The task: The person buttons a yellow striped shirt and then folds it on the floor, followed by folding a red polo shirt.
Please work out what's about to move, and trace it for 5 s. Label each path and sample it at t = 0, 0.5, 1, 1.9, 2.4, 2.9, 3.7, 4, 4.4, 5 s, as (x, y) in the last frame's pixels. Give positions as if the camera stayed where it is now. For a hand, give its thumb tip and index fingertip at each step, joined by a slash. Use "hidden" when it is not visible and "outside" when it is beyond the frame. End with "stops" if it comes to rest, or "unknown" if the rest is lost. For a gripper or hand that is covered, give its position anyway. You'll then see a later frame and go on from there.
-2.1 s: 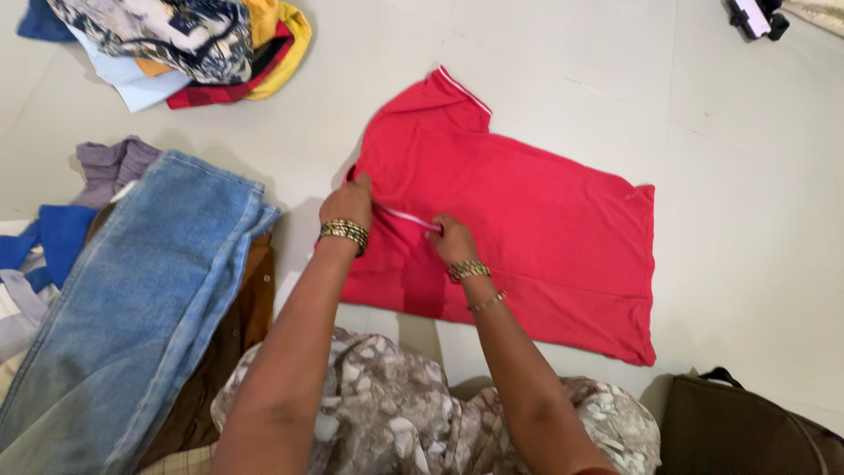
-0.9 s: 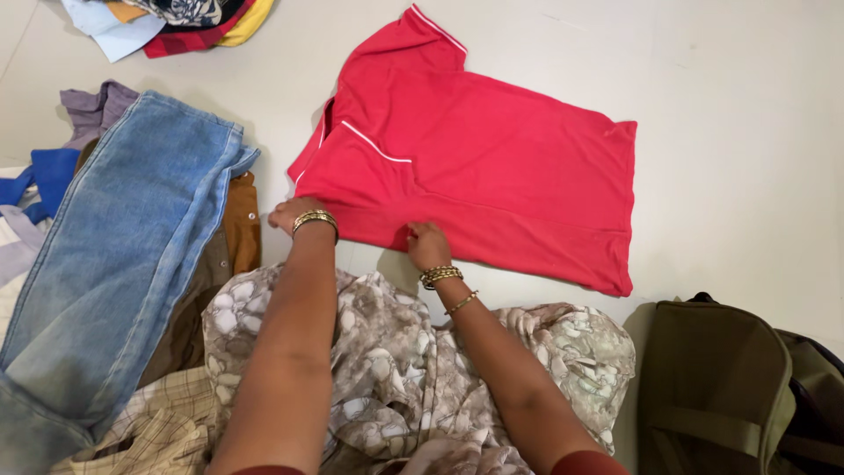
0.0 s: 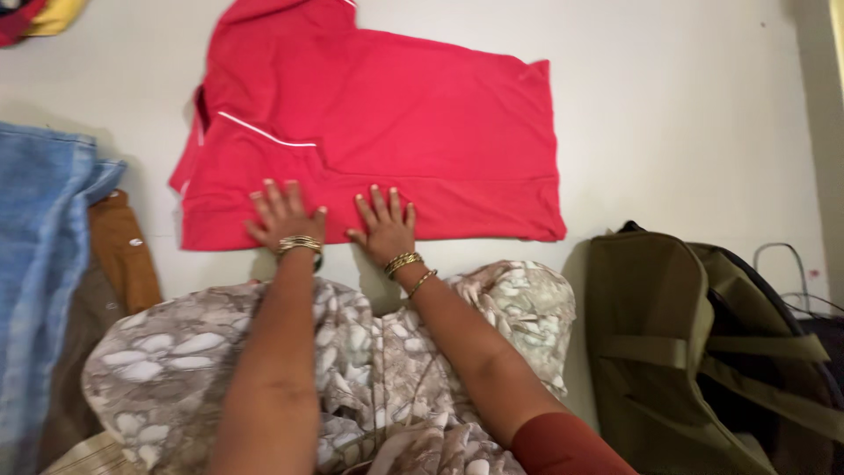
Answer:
red polo shirt: (372, 135) (372, 135) (367, 107) (401, 96) (391, 108) (391, 108) (391, 108) (376, 108) (368, 113) (365, 124)
left hand: (325, 206)/(288, 181) (395, 216)/(383, 176) (386, 231)/(376, 196) (395, 211)/(385, 207) (422, 217)/(420, 186) (314, 186)/(274, 144) (237, 135)/(210, 108) (236, 128)/(206, 98) (228, 119)/(224, 109) (205, 184)/(195, 183)
right hand: (351, 231)/(362, 195) (433, 212)/(444, 178) (551, 214)/(552, 212) (529, 198)/(528, 187) (501, 195)/(518, 170) (515, 205)/(524, 177) (410, 175)/(416, 157) (317, 146)/(328, 118) (318, 143)/(317, 134) (325, 207)/(316, 198)

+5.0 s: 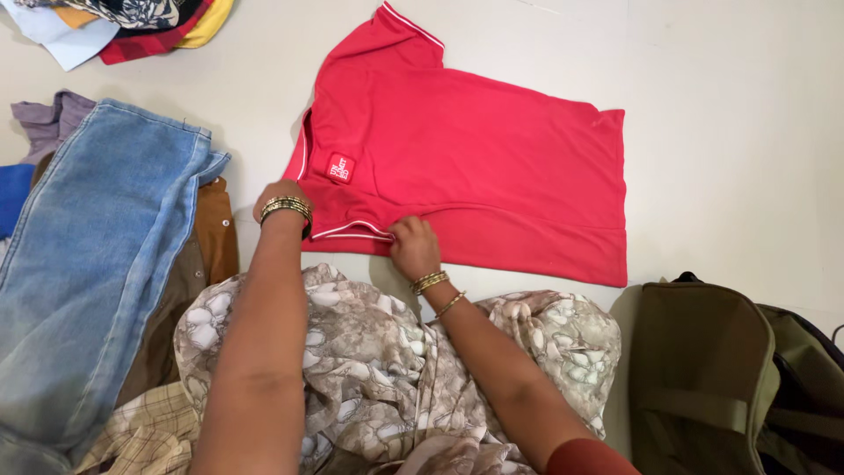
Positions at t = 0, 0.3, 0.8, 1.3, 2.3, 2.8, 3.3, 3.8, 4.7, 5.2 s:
red polo shirt: (455, 169) (450, 166) (455, 169) (459, 169) (462, 174) (452, 182) (468, 178) (441, 193) (468, 219) (457, 229)
left hand: (301, 202)/(293, 200) (308, 194)/(287, 195) (302, 180)/(296, 177) (341, 214)/(338, 201) (353, 233)/(339, 209) (350, 210)/(333, 204) (400, 143)/(387, 125) (403, 91)/(422, 63) (372, 197)/(370, 191) (358, 192)/(358, 192)
right hand: (400, 238)/(394, 229) (421, 224)/(421, 217) (413, 218)/(420, 206) (357, 243)/(356, 216) (573, 274)/(578, 253) (584, 261)/(594, 256) (575, 229)/(583, 210) (564, 237)/(573, 211) (564, 236)/(576, 212) (594, 189)/(607, 180)

